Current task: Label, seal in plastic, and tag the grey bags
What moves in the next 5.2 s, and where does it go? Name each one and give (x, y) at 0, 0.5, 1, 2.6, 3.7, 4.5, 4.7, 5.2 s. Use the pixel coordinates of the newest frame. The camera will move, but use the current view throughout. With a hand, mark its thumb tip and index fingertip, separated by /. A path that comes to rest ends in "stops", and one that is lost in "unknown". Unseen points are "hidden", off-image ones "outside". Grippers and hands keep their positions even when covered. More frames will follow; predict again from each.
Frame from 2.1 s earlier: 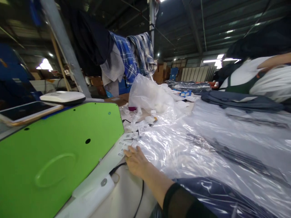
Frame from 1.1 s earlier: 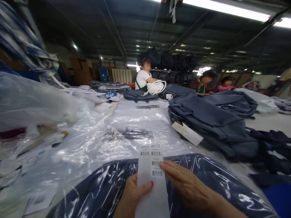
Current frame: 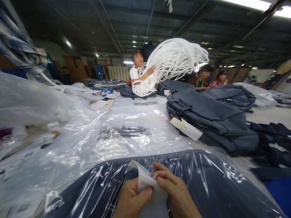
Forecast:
white barcode label sheet: (151, 194) (150, 182) (151, 184) (57, 193) outside stops
small barcode sticker: hidden (170, 169) (158, 178) (17, 168) hidden outside outside outside
left hand: (156, 189)/(158, 182) (151, 182)/(153, 179) (152, 188)/(159, 179) unknown
right hand: (158, 177)/(154, 178) (177, 168)/(169, 164) (164, 189)/(156, 181) (18, 162)/(10, 162) outside/(131, 217) outside/(172, 203) outside/(171, 203) outside/(171, 207)

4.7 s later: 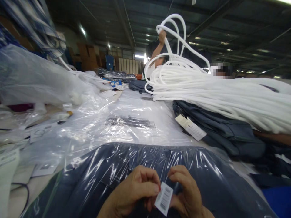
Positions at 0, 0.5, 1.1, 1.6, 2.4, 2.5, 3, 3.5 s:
small barcode sticker: (164, 199) (161, 192) (158, 175) (163, 185) (171, 172) (173, 172) (168, 179) (164, 187)
left hand: (162, 191)/(159, 193) (161, 187)/(158, 187) (157, 176)/(154, 179) (161, 183)/(156, 185) (162, 208)/(169, 190) (164, 212)/(168, 195) outside outside
right hand: (166, 204)/(172, 180) (164, 194)/(170, 184) (168, 179)/(167, 176) (162, 177)/(161, 181) (170, 167)/(171, 170) (173, 167)/(173, 170) (167, 175)/(168, 179) (162, 183)/(164, 187)

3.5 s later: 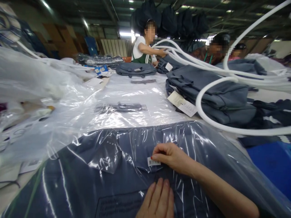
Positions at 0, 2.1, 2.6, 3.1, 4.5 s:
grey bag in clear plastic sleeve: (139, 176) (139, 176) (139, 176) (139, 176) (157, 205)

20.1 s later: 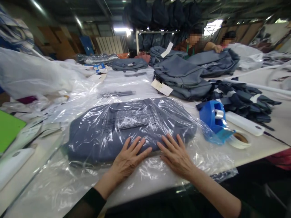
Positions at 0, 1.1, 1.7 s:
right hand: (164, 155)/(157, 146) (190, 197)/(179, 190) (219, 147)/(221, 152)

